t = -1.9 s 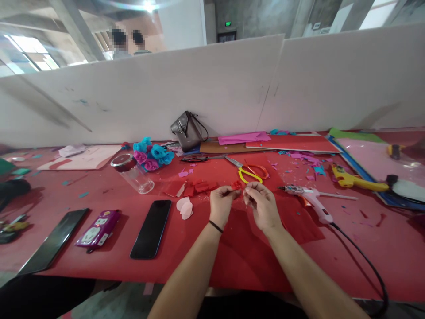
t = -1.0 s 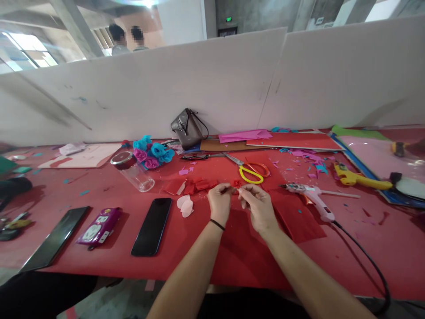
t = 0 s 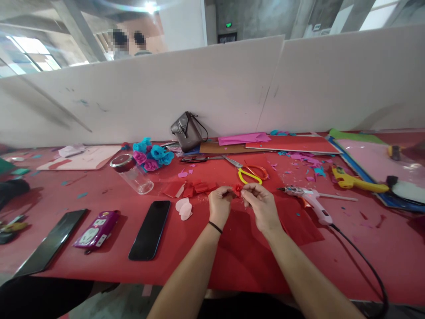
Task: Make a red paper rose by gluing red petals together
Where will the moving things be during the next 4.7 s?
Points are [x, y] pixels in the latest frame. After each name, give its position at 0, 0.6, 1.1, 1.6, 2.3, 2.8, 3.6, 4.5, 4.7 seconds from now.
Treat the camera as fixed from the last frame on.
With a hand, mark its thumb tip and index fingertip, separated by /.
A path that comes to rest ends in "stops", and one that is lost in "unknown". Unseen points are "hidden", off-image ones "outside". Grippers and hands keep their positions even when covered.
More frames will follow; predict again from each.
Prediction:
left hand: [233, 195]/[238, 193] [240, 189]/[237, 193] [241, 192]/[239, 193] [244, 191]/[242, 194] [237, 193]/[238, 191] stops

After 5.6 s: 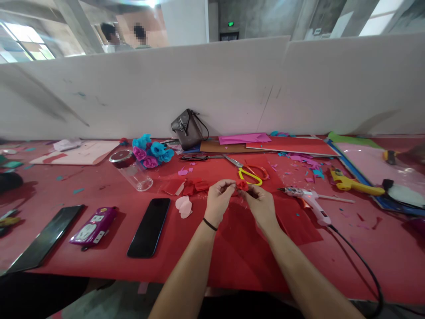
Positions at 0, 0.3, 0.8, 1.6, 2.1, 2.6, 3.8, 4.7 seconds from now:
red paper rose: [242, 186] [243, 187] [242, 187] [238, 189] [241, 184] [237, 182] [234, 178] [242, 180]
left hand: [236, 186]/[236, 185] [241, 188]/[240, 195] [233, 181]/[236, 188] [232, 183]/[232, 183] [238, 197]/[244, 198] [239, 190]/[238, 190] [238, 185]/[233, 187] [244, 190]/[241, 191]

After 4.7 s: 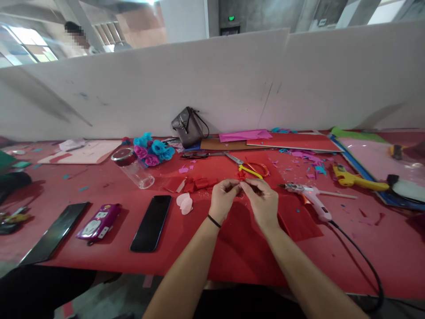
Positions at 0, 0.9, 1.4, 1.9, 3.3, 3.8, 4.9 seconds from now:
red paper rose: [241, 176] [218, 169] [176, 170] hidden [234, 198] [236, 199] [237, 198]
red paper petal: hidden hidden hidden [199, 180] [247, 204] [243, 207] [244, 212]
pink hot glue gun: [311, 194] [311, 194] [311, 194] [311, 194] [311, 194] [311, 194] [287, 227]
left hand: [244, 186]/[241, 187] [221, 176]/[219, 178] [182, 175]/[182, 177] unknown
right hand: [243, 183]/[243, 183] [246, 185]/[243, 184] [216, 183]/[212, 180] [201, 177]/[195, 175] [252, 212]/[252, 197] [271, 210]/[268, 201] [281, 234]/[291, 247]

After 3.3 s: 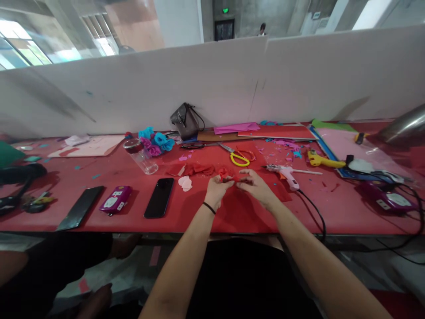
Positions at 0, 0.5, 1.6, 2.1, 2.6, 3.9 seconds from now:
red paper rose: [224, 175] [225, 176] [228, 178] [230, 178] hidden [213, 181]
red paper petal: [234, 179] [231, 181] [233, 189] [235, 189] hidden [222, 184]
pink hot glue gun: [285, 173] [285, 173] [261, 191] [257, 191] [259, 188] [283, 171]
left hand: [237, 183]/[232, 181] [238, 186]/[232, 186] [231, 190]/[231, 189] [232, 190]/[231, 190] unknown
right hand: [238, 184]/[239, 175] [254, 184]/[252, 178] [258, 197]/[266, 207] [252, 196]/[256, 203] [253, 194]/[258, 201] [271, 174]/[271, 174]

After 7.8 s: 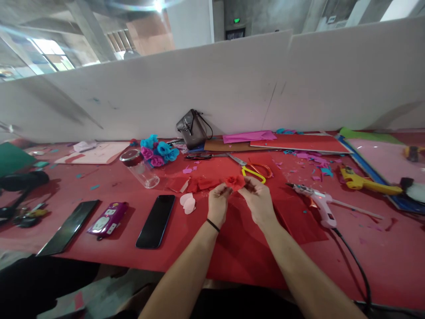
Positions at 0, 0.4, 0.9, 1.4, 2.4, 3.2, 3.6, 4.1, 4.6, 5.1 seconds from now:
left hand: [236, 187]/[236, 187] [235, 187]/[235, 186] [235, 188]/[236, 186] [236, 189]/[237, 185] [230, 186]/[229, 185] [233, 187]/[227, 180] [229, 184]/[227, 181] [231, 185]/[231, 185] [226, 185]/[225, 181] [229, 185]/[229, 183]
right hand: [235, 185]/[236, 180] [234, 187]/[232, 188] [232, 188]/[230, 184] [231, 187]/[229, 184] [228, 188]/[227, 185] [230, 186]/[228, 190] [229, 187]/[228, 191] [230, 187]/[227, 191] [241, 179]/[237, 187] [237, 185]/[236, 188]

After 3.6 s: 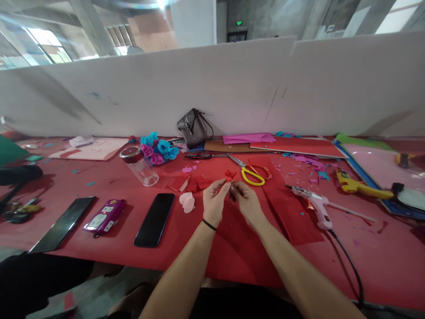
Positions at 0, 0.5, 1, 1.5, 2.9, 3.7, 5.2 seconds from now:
right hand: [229, 187]/[228, 191] [230, 187]/[228, 191] [243, 179]/[238, 187] [238, 185]/[237, 188] [230, 189]/[231, 192] [242, 186]/[236, 183] [231, 188]/[234, 190]

